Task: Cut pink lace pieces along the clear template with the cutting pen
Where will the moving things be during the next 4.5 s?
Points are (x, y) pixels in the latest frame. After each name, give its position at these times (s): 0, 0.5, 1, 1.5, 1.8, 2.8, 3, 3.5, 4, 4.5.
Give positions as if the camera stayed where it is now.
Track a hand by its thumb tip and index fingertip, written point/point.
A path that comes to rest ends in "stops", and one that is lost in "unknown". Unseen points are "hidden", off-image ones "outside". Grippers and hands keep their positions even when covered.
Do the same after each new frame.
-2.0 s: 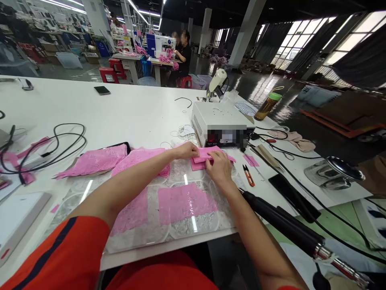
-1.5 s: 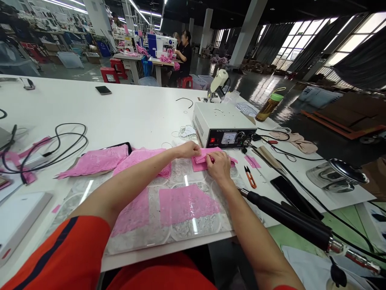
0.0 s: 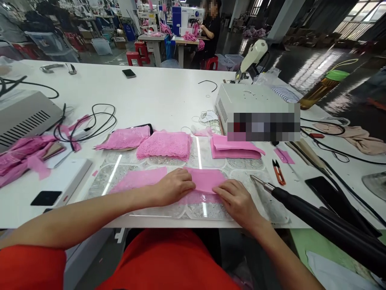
sheer pink fabric piece: (205, 180) (205, 185) (205, 186) (202, 186) (201, 185) (203, 186) (197, 185) (137, 191) (147, 189) (137, 191)
sheer pink fabric piece: (205, 183) (204, 189) (205, 189) (203, 190) (205, 191) (204, 194) stops
left hand: (195, 188)/(194, 191) (194, 198)/(191, 199) (193, 197)/(190, 201) (191, 196)/(191, 199) (191, 196)/(189, 199) (189, 195)/(183, 204) (187, 196)/(181, 205) (132, 165)/(141, 178) (135, 184)/(132, 195) (116, 195)/(112, 209)
right hand: (221, 191)/(212, 190) (222, 200)/(213, 194) (224, 203)/(215, 194) (219, 189)/(214, 188) (215, 192)/(213, 187) (219, 184)/(218, 184) (213, 174)/(210, 173) (125, 180)/(123, 186) (173, 175)/(174, 176) (164, 171)/(162, 175)

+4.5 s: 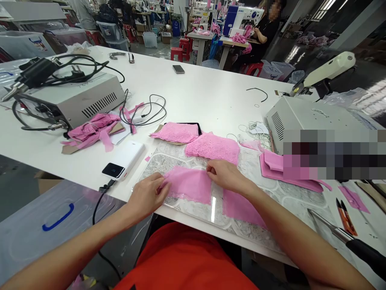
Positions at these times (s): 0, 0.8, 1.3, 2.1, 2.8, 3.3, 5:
black cutting pen with metal tip: (374, 262) (374, 262) outside outside outside outside hidden
left hand: (169, 182)/(162, 194) (190, 190)/(199, 188) (261, 216)/(277, 213) (253, 214)/(269, 218) (254, 214)/(269, 219) (253, 214)/(269, 219) (232, 202)/(241, 203)
right hand: (212, 172)/(210, 176) (266, 193)/(261, 196) (374, 263)/outside outside outside outside unknown

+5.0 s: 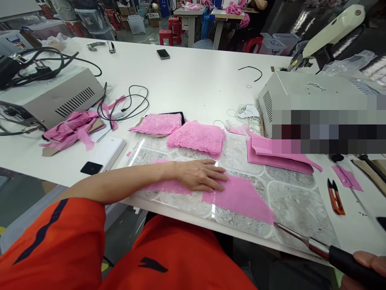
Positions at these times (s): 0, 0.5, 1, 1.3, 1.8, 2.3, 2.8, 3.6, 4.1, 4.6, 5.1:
black cutting pen with metal tip: hidden hidden (347, 257) (314, 237) (306, 230) (298, 227) (279, 222) (270, 215) (266, 213) (237, 200) (189, 198)
left hand: (212, 192)/(222, 192) (213, 190)/(222, 192) (213, 191)/(222, 191) (213, 191)/(223, 193) (213, 192)/(222, 195) (214, 190)/(223, 190) (173, 192)/(185, 192) (175, 202)/(187, 193) (172, 203)/(184, 192) (128, 187)/(146, 181) (123, 187)/(141, 185)

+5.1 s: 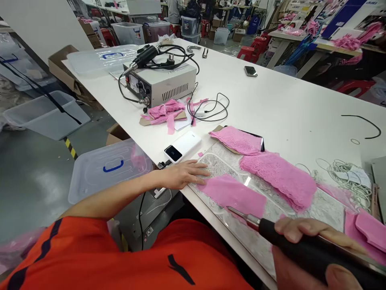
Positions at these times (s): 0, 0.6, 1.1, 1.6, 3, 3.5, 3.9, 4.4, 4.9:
black cutting pen with metal tip: (335, 263) (287, 228) (271, 221) (273, 218) (353, 237) outside outside outside outside
left hand: (191, 178)/(206, 185) (190, 178)/(206, 186) (192, 179)/(205, 188) (192, 179)/(205, 187) (202, 184)/(213, 186) (224, 173)/(224, 175) (224, 170)/(223, 173) (248, 205)/(248, 208) (258, 222)/(266, 211)
right hand: (332, 263)/(321, 240) (248, 205)/(251, 193) (238, 201)/(241, 189) (239, 200)/(242, 189) (302, 207)/(305, 199) (338, 230)/(340, 214) (357, 248)/(355, 231) outside outside

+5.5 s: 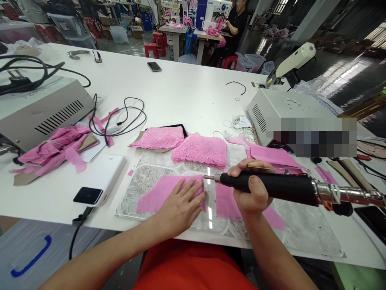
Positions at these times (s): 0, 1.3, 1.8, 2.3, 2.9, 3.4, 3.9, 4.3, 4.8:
black cutting pen with metal tip: (282, 187) (272, 183) (212, 170) (204, 170) (205, 169) (202, 168) (201, 172) (193, 177) (191, 180)
left hand: (202, 206)/(206, 195) (206, 213)/(205, 197) (166, 217)/(170, 205) (154, 220)/(157, 207) (187, 216)/(184, 200) (188, 217)/(185, 201) (151, 220)/(151, 206) (145, 222)/(146, 209) (147, 225)/(149, 211)
right hand: (250, 177)/(252, 168) (242, 174)/(244, 167) (187, 167)/(189, 163) (182, 167)/(184, 161) (182, 167)/(183, 161) (180, 167)/(184, 162) (179, 171)/(182, 165) (173, 178)/(175, 171) (169, 180)/(172, 173)

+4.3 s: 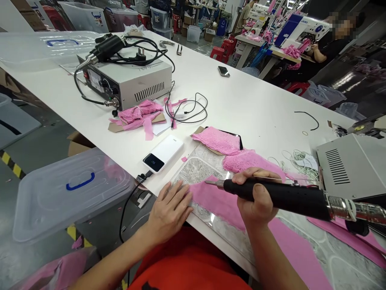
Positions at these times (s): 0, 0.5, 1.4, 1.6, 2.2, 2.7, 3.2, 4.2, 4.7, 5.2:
black cutting pen with metal tip: (288, 196) (287, 197) (284, 200) (279, 204) (273, 202) (260, 202) (343, 207) (323, 207) (351, 218) (340, 212)
left hand: (189, 205)/(194, 195) (190, 208)/(196, 198) (187, 210)/(192, 199) (182, 210)/(189, 200) (183, 211)/(190, 201) (183, 212)/(190, 202) (190, 201)/(202, 195) (211, 192)/(218, 184) stops
right hand: (254, 184)/(258, 179) (252, 184)/(255, 178) (249, 186)/(253, 180) (244, 189)/(247, 182) (238, 188)/(242, 182) (227, 189)/(230, 184) (294, 185)/(296, 180) (283, 187)/(287, 185) (304, 193)/(306, 190) (297, 191)/(300, 190)

